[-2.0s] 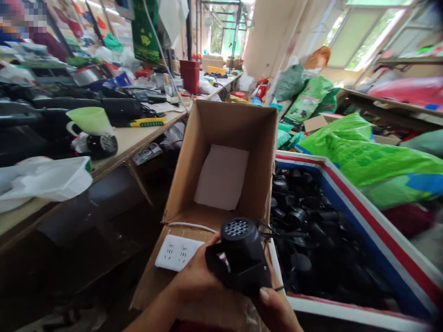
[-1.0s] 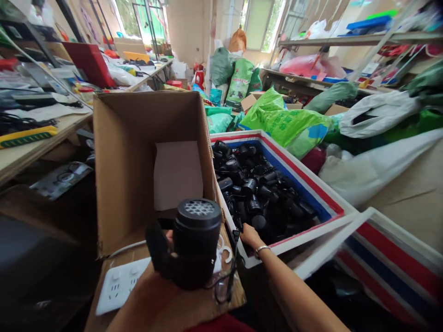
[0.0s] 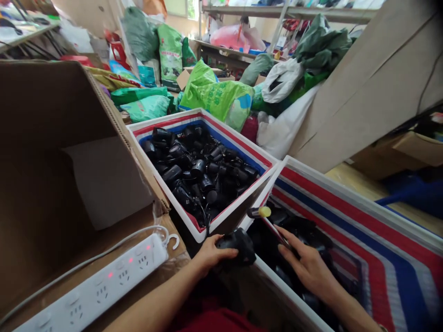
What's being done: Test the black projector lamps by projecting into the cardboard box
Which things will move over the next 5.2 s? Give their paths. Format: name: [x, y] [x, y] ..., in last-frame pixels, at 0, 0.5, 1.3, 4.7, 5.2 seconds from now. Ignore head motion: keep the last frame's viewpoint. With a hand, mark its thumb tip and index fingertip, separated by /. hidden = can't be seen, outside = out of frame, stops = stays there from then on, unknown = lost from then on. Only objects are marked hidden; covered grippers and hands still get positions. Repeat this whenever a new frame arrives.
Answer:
black projector lamp: [237, 247] [237, 246] [219, 230] hidden hidden
black projector lamp: hidden hidden hidden [201, 167] [220, 168]
small yellow-tipped mallet: [274, 230] [283, 238] [281, 224] hidden hidden
left hand: [239, 251]/[232, 239] [238, 253]/[229, 239] [208, 219]/[226, 235] unknown
right hand: [281, 244]/[274, 227] [291, 260]/[285, 238] [279, 239]/[280, 226] [201, 168]/[201, 170] [228, 161]/[231, 171]

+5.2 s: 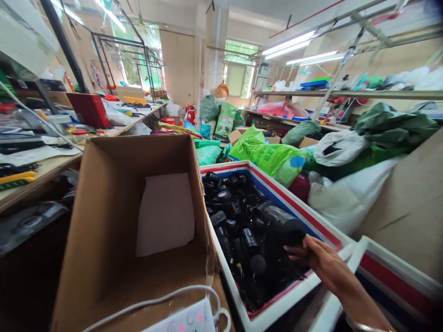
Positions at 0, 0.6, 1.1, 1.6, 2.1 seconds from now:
black projector lamp: [289, 240] [223, 327] [193, 310] [184, 264] [124, 277]
right hand: [303, 236]/[303, 248] outside/[249, 266] outside/[216, 264] [238, 323]/[234, 315] [195, 331]/outside

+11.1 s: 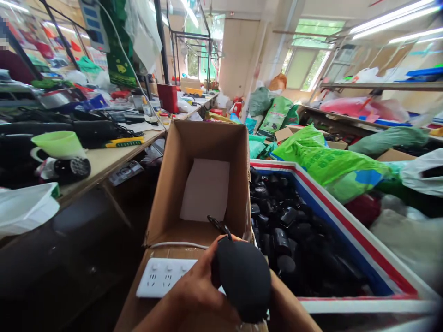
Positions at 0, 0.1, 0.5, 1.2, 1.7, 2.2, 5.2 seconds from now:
black projector lamp: [242, 277] [239, 273] [235, 277] [202, 255] [195, 252] [191, 249] [209, 252]
left hand: [238, 326]/[238, 244] [234, 317]/[237, 237] [220, 284]/[230, 256] [182, 276]/[185, 240] [175, 270]/[177, 237] [174, 266]/[174, 238] [188, 276]/[189, 245]
right hand: [266, 258]/[244, 263] [272, 270]/[239, 269] [267, 290]/[247, 247] [241, 252]/[237, 257] [233, 274]/[229, 272] [227, 276]/[224, 285] [227, 280]/[224, 275]

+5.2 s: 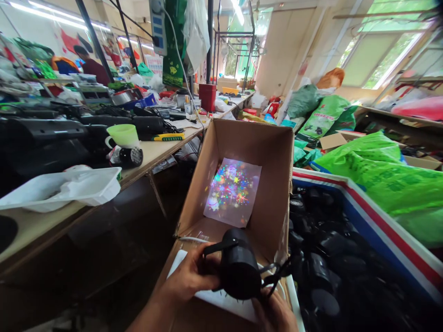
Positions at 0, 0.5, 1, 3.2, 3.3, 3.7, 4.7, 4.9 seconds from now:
black projector lamp: [239, 264] [241, 261] [262, 273] outside outside outside [322, 325] [300, 304]
small yellow-tipped mallet: hidden hidden hidden outside hidden outside [332, 294] [314, 287]
left hand: [220, 287]/[221, 251] [229, 286]/[236, 260] [244, 304]/[264, 283] outside outside outside [299, 309]/outside [283, 297]/outside
right hand: [255, 301]/[251, 293] [271, 284]/[266, 277] unknown

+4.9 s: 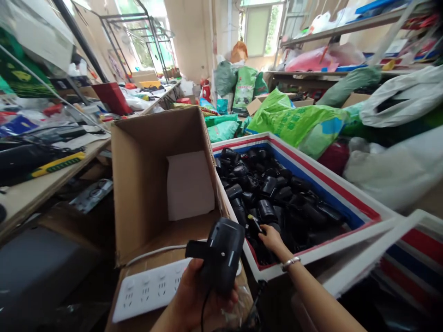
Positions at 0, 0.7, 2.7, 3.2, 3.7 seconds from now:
black projector lamp: [222, 254] [252, 263] hidden hidden hidden
black projector lamp: hidden hidden [281, 191] [269, 187] [285, 197]
left hand: [205, 258]/[234, 271] [248, 297]/[236, 245] unknown
right hand: [257, 224]/[257, 221] [277, 229]/[271, 211] [280, 194]/[281, 195] [271, 188]/[270, 190] [290, 211]/[301, 205]

